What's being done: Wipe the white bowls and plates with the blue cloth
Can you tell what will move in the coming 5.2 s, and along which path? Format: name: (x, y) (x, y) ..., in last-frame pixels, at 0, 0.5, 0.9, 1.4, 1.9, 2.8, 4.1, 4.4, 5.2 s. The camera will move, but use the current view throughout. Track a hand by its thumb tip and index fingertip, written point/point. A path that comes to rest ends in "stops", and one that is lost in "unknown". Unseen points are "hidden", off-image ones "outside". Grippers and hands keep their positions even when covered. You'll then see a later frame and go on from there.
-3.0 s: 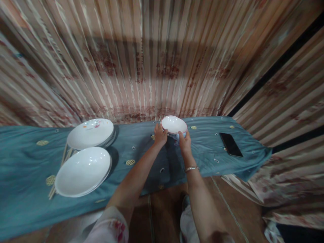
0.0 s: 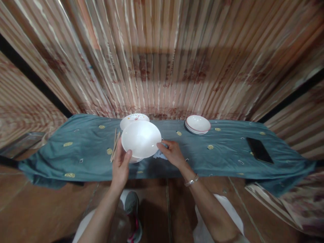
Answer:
white bowl with red flower: (141, 139) (170, 144) (175, 149) (176, 150) stops
blue cloth: (160, 154) (188, 160) (180, 147) (176, 148) (172, 155) (178, 141) (175, 145) (177, 149) (172, 151)
left hand: (133, 149)/(123, 136) (167, 148)/(154, 138) (173, 151)/(164, 141) (174, 151)/(167, 141) (171, 148)/(167, 140) (174, 149)/(169, 140) (174, 148)/(169, 140) (173, 148)/(169, 140) (171, 147)/(169, 140)
right hand: (158, 143)/(161, 152) (184, 149)/(186, 157) (185, 151)/(186, 138) (180, 155)/(175, 149) (175, 159)/(171, 159) (181, 143)/(179, 143) (177, 147)/(175, 147) (182, 152)/(178, 152) (173, 157)/(171, 150)

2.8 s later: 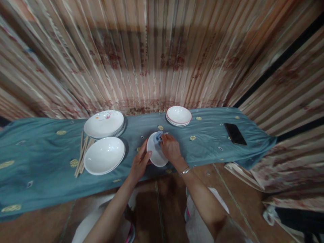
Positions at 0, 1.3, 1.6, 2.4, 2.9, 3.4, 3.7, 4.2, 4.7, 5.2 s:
blue cloth: (158, 138) (156, 144) (159, 147) (151, 152) (155, 133) (165, 139) (167, 144) (154, 162) (150, 154) (154, 143)
right hand: (162, 140)/(160, 140) (158, 145)/(156, 145) (163, 150)/(160, 150) (153, 158)/(150, 151) (157, 139)/(154, 133) (168, 143)/(166, 138) (170, 151)/(166, 149) (158, 165)/(152, 163) (151, 157)/(146, 155) (155, 147)/(151, 142)

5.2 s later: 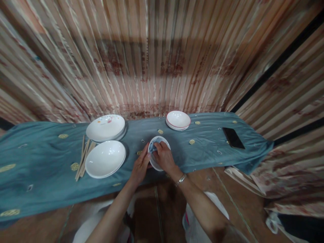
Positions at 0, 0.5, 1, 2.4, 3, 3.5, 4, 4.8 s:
white bowl with red flower: (159, 153) (159, 153) (159, 153) (157, 152) (157, 152) (157, 152) (156, 150) (152, 150)
blue cloth: (154, 146) (157, 150) (153, 154) (159, 157) (151, 154) (153, 149) (157, 162) (173, 142)
left hand: (150, 153)/(148, 144) (151, 152)/(149, 143) (149, 151)/(147, 143) (147, 152)/(146, 144) (146, 152)/(145, 145) (145, 151)/(144, 144) (143, 151)/(138, 145) (157, 163)/(159, 160)
right hand: (155, 151)/(152, 145) (160, 157)/(157, 152) (153, 160)/(147, 153) (162, 159)/(158, 161) (156, 162)/(146, 158) (153, 157)/(150, 154) (156, 169)/(152, 163) (172, 143)/(169, 140)

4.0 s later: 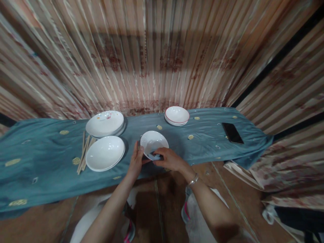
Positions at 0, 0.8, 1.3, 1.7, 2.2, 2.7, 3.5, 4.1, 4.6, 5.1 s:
blue cloth: (155, 157) (171, 137) (161, 139) (151, 141) (145, 148) (160, 143) (164, 137) (156, 139) (158, 140) (165, 143)
left hand: (142, 146)/(137, 140) (155, 157)/(158, 155) (150, 146)/(150, 148) (150, 150)/(150, 147) (143, 144)/(146, 145) (140, 143)/(143, 144) (144, 146)/(146, 144) (149, 142)/(148, 146) (148, 139)/(148, 143) (142, 141)/(145, 142)
right hand: (154, 163)/(151, 158) (170, 137)/(167, 134) (166, 145)/(161, 136) (150, 151)/(146, 142) (150, 148)/(144, 137) (162, 140)/(157, 132) (165, 132)/(161, 130) (156, 140)/(152, 130) (159, 136)/(154, 127) (167, 135)/(163, 131)

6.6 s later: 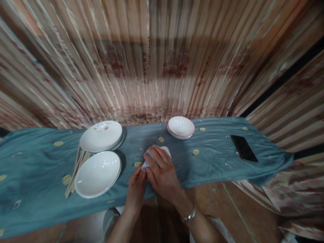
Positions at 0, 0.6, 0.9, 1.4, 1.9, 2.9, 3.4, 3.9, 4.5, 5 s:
white bowl with red flower: (156, 160) (152, 162) (149, 161) (147, 163) (146, 162) (156, 163) (155, 164) (158, 163) (151, 164) (149, 165)
blue cloth: (147, 160) (166, 161) (163, 162) (160, 161) (149, 167) (160, 162) (152, 160) (168, 160) (167, 163) (163, 167)
left hand: (148, 167)/(149, 167) (142, 163)/(144, 163) (139, 162)/(140, 158) (136, 164)/(139, 156) (137, 163)/(142, 156) (150, 170)/(148, 166) (151, 172)/(147, 168) (151, 169)/(153, 173) (142, 164)/(142, 158) (138, 168)/(139, 159)
right hand: (148, 168)/(143, 155) (167, 150)/(161, 145) (166, 152)/(160, 149) (158, 166)/(161, 153) (149, 179)/(146, 164) (161, 155)/(154, 144) (156, 165)/(150, 152) (167, 149)/(161, 144) (167, 153)/(161, 149) (165, 160)/(163, 152)

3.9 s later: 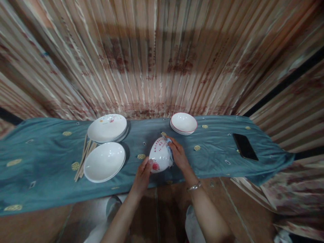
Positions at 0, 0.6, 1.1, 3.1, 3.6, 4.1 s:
white bowl with red flower: (160, 155) (154, 155) (151, 157) hidden (157, 156) (151, 157)
blue cloth: (170, 153) (168, 156) (165, 160) (151, 151) (170, 152) (166, 154)
left hand: (154, 160)/(155, 164) (145, 155)/(145, 150) (141, 159)/(142, 151) unknown
right hand: (169, 142)/(163, 137) (169, 146)/(163, 143) (166, 153)/(164, 146) (157, 155)/(149, 145) (172, 145)/(169, 139) (168, 155)/(170, 142)

